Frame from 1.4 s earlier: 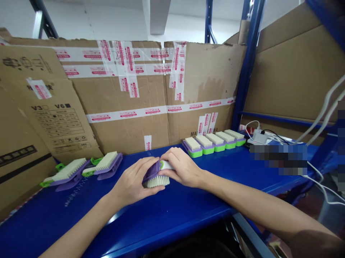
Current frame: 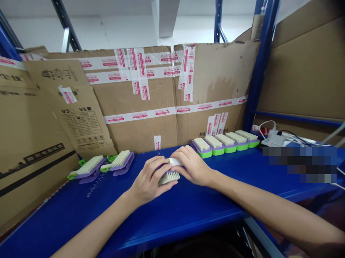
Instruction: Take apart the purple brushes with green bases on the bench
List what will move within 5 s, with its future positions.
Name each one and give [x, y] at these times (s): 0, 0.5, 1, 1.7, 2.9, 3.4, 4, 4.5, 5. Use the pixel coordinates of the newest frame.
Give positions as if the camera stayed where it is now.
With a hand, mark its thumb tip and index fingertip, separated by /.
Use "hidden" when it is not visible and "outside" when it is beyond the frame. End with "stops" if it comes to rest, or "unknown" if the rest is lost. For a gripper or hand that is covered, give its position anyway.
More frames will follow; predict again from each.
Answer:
white cap with green button: [174, 162] [174, 166] [172, 167] [171, 173] [169, 177] [169, 176] [171, 172] [172, 168] [173, 164]
left hand: [174, 179]/[173, 166] [174, 182]/[174, 167] [173, 181]/[176, 174] [171, 180]/[172, 182] [172, 181]/[169, 187] [173, 184]/[167, 185] [174, 184]/[166, 181] [173, 184]/[165, 179] [173, 181]/[166, 162]
right hand: [171, 169]/[171, 161] [171, 174]/[169, 165] [171, 172]/[169, 166] [168, 181]/[166, 170] [168, 182]/[165, 174] [169, 183]/[164, 172] [169, 179]/[166, 168] [170, 177]/[167, 166] [170, 172]/[170, 163]

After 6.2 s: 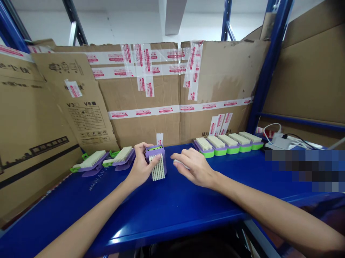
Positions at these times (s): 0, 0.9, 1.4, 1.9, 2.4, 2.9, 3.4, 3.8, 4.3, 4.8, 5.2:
white cap with green button: hidden [180, 158] [180, 157] [183, 151] [182, 155] [181, 159] [183, 160] [186, 161] [186, 162] stops
right hand: [175, 164]/[171, 160] [174, 161]/[175, 155] [174, 160]/[175, 154] [179, 153]/[179, 148] [178, 154]/[181, 150] [177, 160]/[178, 158] [178, 160]/[181, 158] [180, 161]/[182, 159] [182, 162]/[184, 160] stops

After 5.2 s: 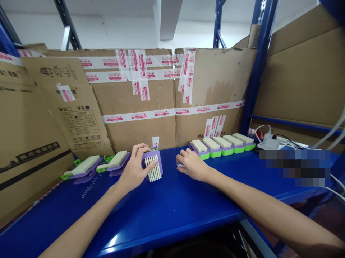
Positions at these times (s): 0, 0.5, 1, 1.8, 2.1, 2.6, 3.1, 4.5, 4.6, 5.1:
purple scrub brush with white bristles: [153, 166] [152, 165] [153, 166] [158, 164] [160, 163] [164, 163] stops
green slotted plastic plate: [152, 149] [150, 150] [151, 151] [156, 151] [159, 149] [165, 148] [166, 148] [166, 151] stops
left hand: [155, 158]/[151, 151] [154, 159]/[144, 144] [158, 163]/[151, 152] [164, 179]/[162, 159] [162, 173]/[158, 157] [162, 169]/[157, 157] [163, 170]/[159, 156] stops
right hand: [178, 167]/[180, 164] [177, 168]/[179, 165] [171, 167]/[171, 160] [171, 168]/[162, 151] [171, 165]/[164, 151] [176, 157]/[169, 153] [174, 157]/[171, 154] [171, 162]/[171, 158] [171, 162]/[171, 158] [170, 164]/[168, 154]

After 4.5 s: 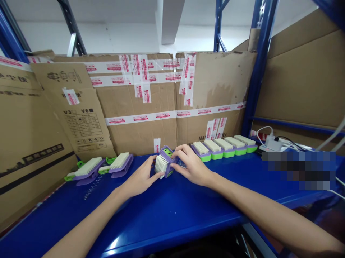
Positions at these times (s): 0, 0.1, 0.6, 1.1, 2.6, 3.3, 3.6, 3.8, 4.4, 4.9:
green slotted plastic plate: [168, 153] [168, 153] [168, 153] [170, 155] [169, 166] [170, 167] [163, 161] [165, 163] [169, 165] [169, 162]
left hand: [164, 172]/[162, 158] [164, 171]/[162, 158] [163, 170]/[163, 158] [162, 170]/[164, 159] [168, 178]/[162, 157] [165, 175]/[161, 159] [163, 172]/[159, 156] stops
right hand: [172, 164]/[172, 160] [173, 164]/[172, 160] [172, 166]/[169, 156] [172, 166]/[170, 157] [168, 179]/[164, 161] [169, 177]/[166, 162] [170, 173]/[167, 163] [170, 173]/[167, 165] [169, 177]/[168, 171] [169, 173]/[169, 170]

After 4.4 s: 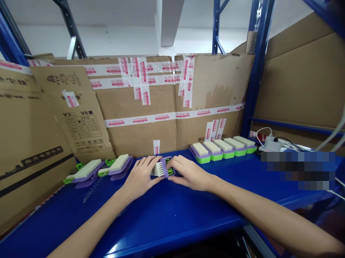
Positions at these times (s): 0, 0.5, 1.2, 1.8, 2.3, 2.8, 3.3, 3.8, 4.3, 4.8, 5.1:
purple scrub brush with white bristles: [161, 168] [160, 166] [160, 166] [159, 166] [159, 166] [158, 165] [158, 164] [157, 162] [156, 162] stops
green slotted plastic plate: [169, 166] [169, 163] [168, 161] [168, 161] [169, 160] [171, 159] [174, 157] [181, 154] [183, 153] [185, 152] [180, 153]
metal coil spring: hidden hidden hidden hidden hidden hidden hidden [174, 156] [174, 156] [172, 156] [166, 169]
left hand: [163, 174]/[162, 157] [164, 173]/[162, 155] [163, 173]/[161, 156] [163, 173]/[160, 155] [163, 173]/[159, 156] [163, 173]/[160, 156] [162, 171]/[158, 155] [160, 169]/[155, 154] [158, 167]/[153, 157] [156, 166]/[151, 158] [156, 167]/[151, 159]
right hand: [169, 179]/[167, 173] [169, 175]/[169, 172] [170, 174]/[168, 171] [171, 171]/[170, 172] [171, 170]/[170, 171] [171, 169]/[167, 166] [175, 163]/[170, 162] [181, 157]/[175, 152] [183, 156]/[177, 151] stops

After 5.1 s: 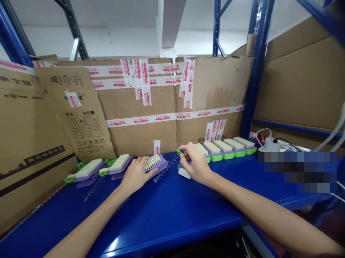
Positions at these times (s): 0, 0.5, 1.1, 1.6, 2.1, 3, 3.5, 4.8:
green slotted plastic plate: [181, 153] [177, 158] [177, 163] [182, 164] [180, 163] [177, 161] [170, 154] [169, 166]
metal coil spring: [166, 169] [171, 181] [166, 174] [170, 162] [168, 165] [167, 160] [160, 157] [159, 164]
left hand: [157, 167]/[151, 159] [156, 169]/[151, 160] [158, 165]/[155, 158] [155, 165]/[159, 160] [161, 168]/[162, 162] [158, 165]/[159, 162] [154, 159]/[153, 161] [152, 161]/[152, 162]
right hand: [182, 154]/[178, 152] [181, 155]/[177, 152] [180, 156]/[176, 153] [183, 155]/[180, 156] [175, 162]/[174, 163] [178, 158]/[176, 156] [180, 157]/[177, 155] [174, 165]/[172, 156]

